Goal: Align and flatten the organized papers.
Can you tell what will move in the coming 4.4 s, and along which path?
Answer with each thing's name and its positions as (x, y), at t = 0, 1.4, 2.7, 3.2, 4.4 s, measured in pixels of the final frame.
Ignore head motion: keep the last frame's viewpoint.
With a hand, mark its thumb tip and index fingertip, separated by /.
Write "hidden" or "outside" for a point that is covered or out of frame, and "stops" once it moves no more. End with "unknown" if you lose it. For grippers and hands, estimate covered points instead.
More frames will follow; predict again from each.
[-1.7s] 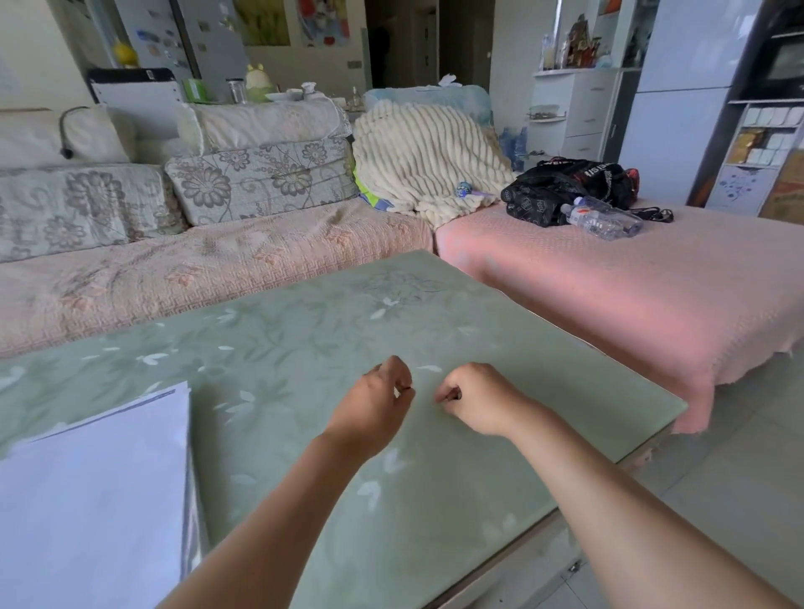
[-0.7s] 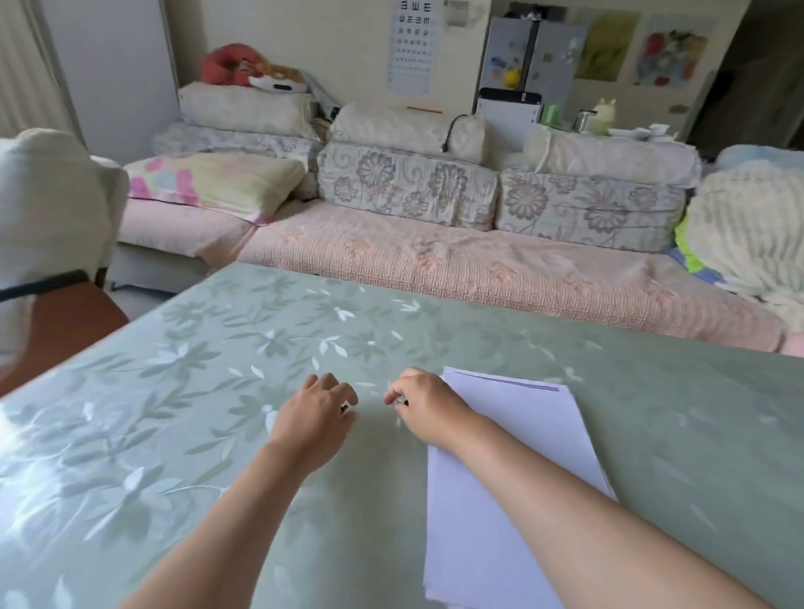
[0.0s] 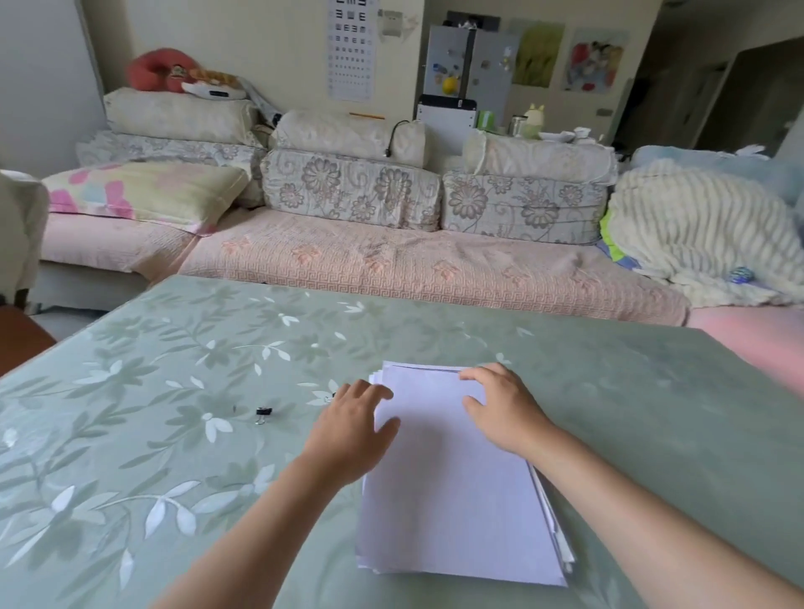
stack of white papers: (452, 471) (416, 437) (407, 451) (440, 435) (490, 370)
left hand: (399, 416)/(391, 391) (383, 405)/(370, 385) (361, 417)/(361, 397) (400, 400)/(380, 364) (460, 333)/(436, 298)
right hand: (466, 399)/(461, 377) (485, 412)/(476, 416) (465, 385)/(466, 400) (494, 419)/(512, 393) (559, 381)/(544, 351)

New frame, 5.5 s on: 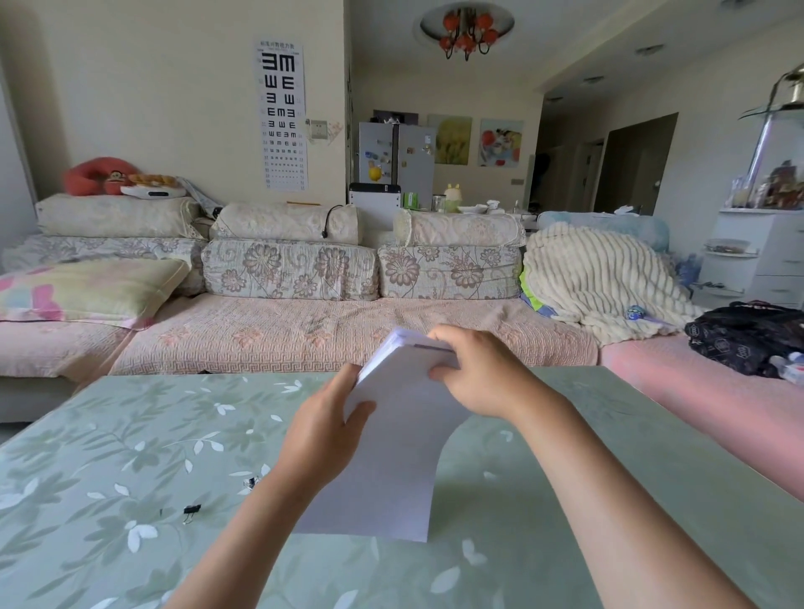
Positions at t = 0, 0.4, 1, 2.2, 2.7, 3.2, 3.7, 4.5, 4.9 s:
stack of white papers: (383, 446) (411, 416) (396, 455) (365, 451) (391, 460) (384, 461) (390, 469) (374, 424) (383, 425)
left hand: (371, 399)/(364, 390) (319, 427)/(319, 410) (322, 389)/(310, 397) (461, 417)/(461, 383) (323, 417)/(331, 392) (311, 451)/(311, 432) (426, 414)/(425, 396) (319, 399)/(324, 381) (337, 429)/(331, 393)
right hand: (434, 370)/(436, 359) (481, 369)/(476, 351) (470, 444)/(471, 415) (472, 437)/(457, 430) (473, 450)/(462, 440) (465, 459)/(456, 448) (468, 460)/(466, 458) (431, 404)/(422, 384) (440, 433)/(443, 404)

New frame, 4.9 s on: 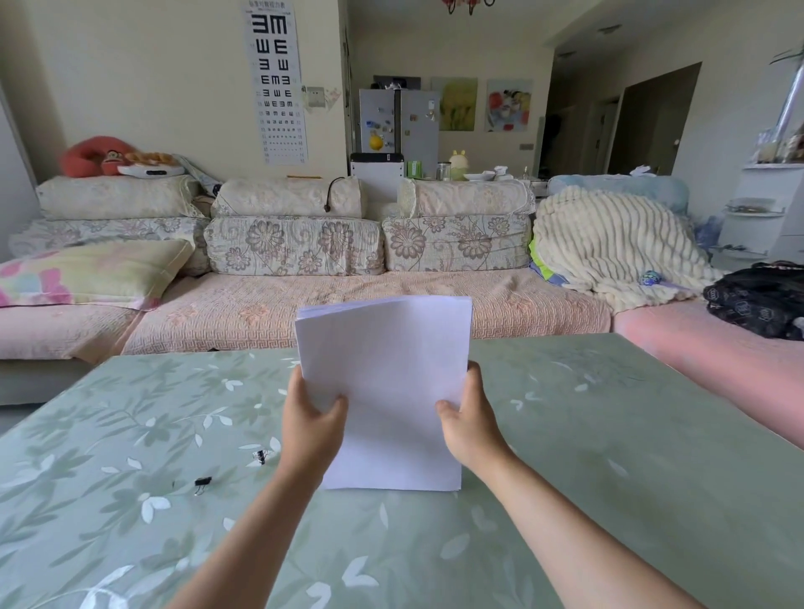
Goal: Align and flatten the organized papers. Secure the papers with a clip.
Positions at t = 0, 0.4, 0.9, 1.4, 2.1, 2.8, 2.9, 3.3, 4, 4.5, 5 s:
stack of white papers: (387, 396) (388, 400) (361, 406) (385, 429) (389, 438) (364, 430) (391, 458) (386, 438) (384, 433) (388, 439) (391, 438)
left hand: (340, 400)/(332, 365) (347, 406)/(336, 381) (343, 373)/(333, 349) (302, 408)/(297, 394) (296, 371)/(298, 368) (464, 390)/(477, 350) (437, 388)/(445, 356) (246, 393)/(256, 383) (254, 435)/(268, 419) (430, 354)/(424, 330) (421, 370)/(411, 367)
right hand: (446, 403)/(448, 373) (443, 409)/(441, 386) (446, 352)/(441, 311) (469, 398)/(459, 382) (472, 425)/(456, 404) (468, 400)/(461, 375) (471, 403)/(459, 378) (468, 399)/(459, 379) (466, 397)/(457, 378) (467, 399)/(455, 375) (465, 370)/(461, 321)

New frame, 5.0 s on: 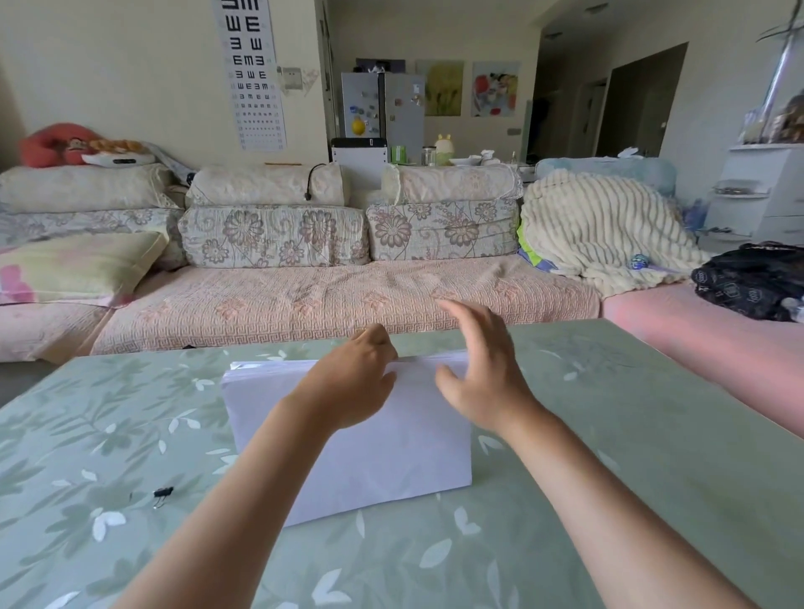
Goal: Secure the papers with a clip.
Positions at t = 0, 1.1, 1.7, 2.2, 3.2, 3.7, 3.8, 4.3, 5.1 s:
black binder clip: hidden (372, 347) (417, 344) (428, 352) (424, 358) (421, 349) (419, 352) (435, 345) (459, 334)
left hand: (395, 366)/(385, 363) (373, 370)/(387, 370) (388, 362)/(396, 344) (404, 369)/(406, 351) (409, 372)/(408, 357) (410, 373)/(413, 356) (411, 373)/(420, 350) (411, 375)/(409, 362) (440, 379)/(438, 362)
right hand: (443, 365)/(438, 311) (386, 350)/(383, 338) (408, 359)/(421, 346) (418, 369)/(432, 352) (421, 347)/(436, 354) (418, 361)/(418, 349) (417, 363)/(413, 354) (441, 379)/(456, 380) (451, 347)/(451, 333)

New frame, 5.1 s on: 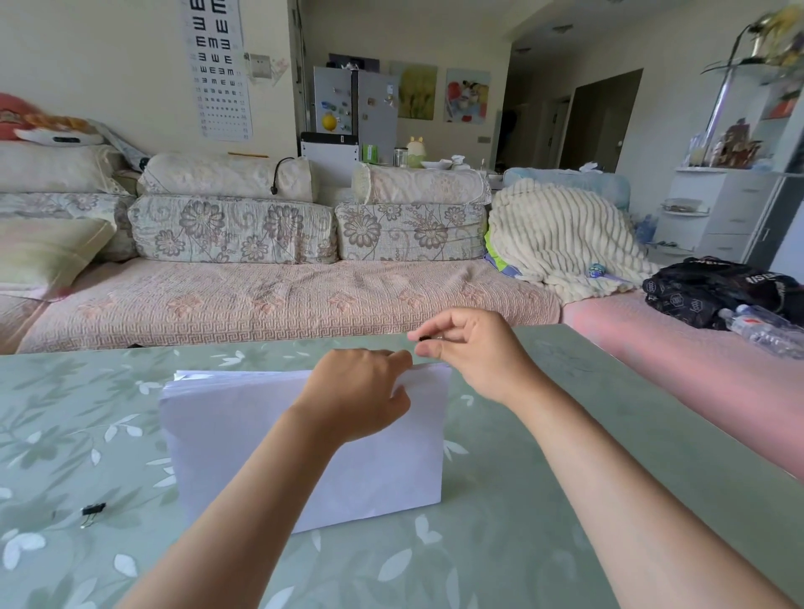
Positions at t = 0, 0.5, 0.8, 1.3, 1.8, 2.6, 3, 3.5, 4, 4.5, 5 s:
stack of white papers: (333, 458) (332, 461) (339, 461) (339, 457) (337, 462) (337, 462) (333, 462) (325, 459) (300, 470) (283, 467) (290, 466)
black binder clip: (425, 339) (413, 350) (423, 362) (419, 367) (420, 367) (423, 367) (424, 372) (417, 365) (411, 358) stops
left hand: (404, 384)/(402, 366) (404, 375)/(406, 355) (402, 375)/(400, 356) (402, 374)/(409, 351) (413, 372)/(409, 358) (413, 370)/(410, 361) (415, 371)/(407, 365) (330, 396)/(330, 376) (245, 421)/(214, 410) (93, 496)/(125, 458) (131, 412)/(137, 413)
right hand: (416, 351)/(416, 337) (413, 358)/(415, 342) (416, 352)/(415, 346) (411, 356)/(409, 351) (424, 369)/(413, 351) (426, 351)/(417, 345) (411, 396)/(430, 392) (361, 385)/(355, 366) (268, 398)/(254, 380) (255, 401)/(261, 393) (253, 399)/(261, 394)

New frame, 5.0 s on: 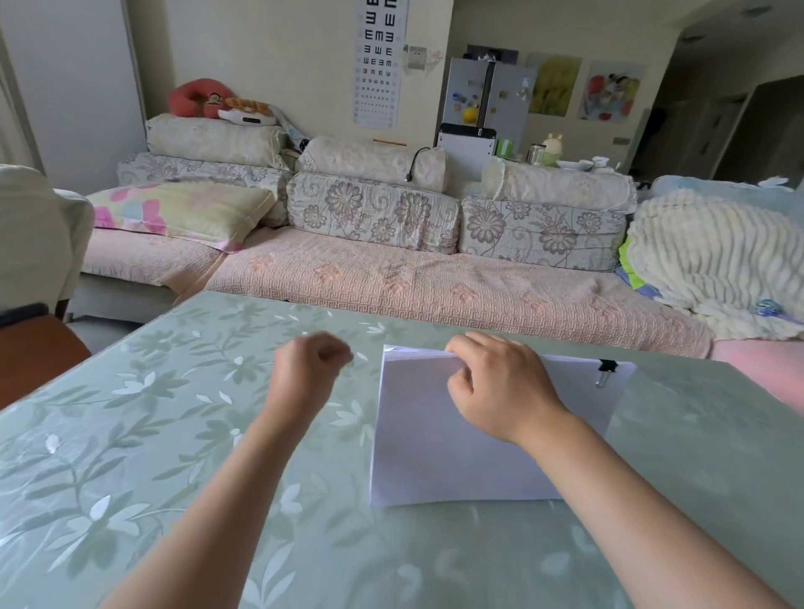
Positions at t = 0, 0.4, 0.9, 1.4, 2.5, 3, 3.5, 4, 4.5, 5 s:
stack of white papers: (490, 439) (492, 437) (498, 436) (495, 436) (480, 425) (462, 434) (440, 438) (427, 479) (449, 400) (445, 409)
black binder clip: hidden (441, 341) (448, 339) (455, 333) (426, 338) (439, 329) (481, 340) (522, 350) (562, 359) (476, 312)
black binder clip: (607, 367) (607, 367) (607, 367) (607, 367) (607, 367) (542, 346) (527, 356) (490, 397) (544, 344) (556, 350)
left hand: (343, 358)/(348, 359) (454, 335)/(442, 328) (449, 339)/(447, 330) (424, 373)/(426, 352) (411, 332)/(416, 345) (430, 365)/(420, 357) (385, 361)/(377, 358) (350, 429)/(349, 423) (370, 347)/(365, 334) (366, 323)/(365, 341)
right hand: (465, 371)/(462, 368) (450, 352)/(445, 328) (449, 344)/(452, 345) (451, 340)/(455, 331) (415, 350)/(412, 344) (437, 333)/(434, 332) (543, 365)/(531, 375) (506, 393)/(502, 403) (577, 357)/(557, 359) (483, 312)/(480, 312)

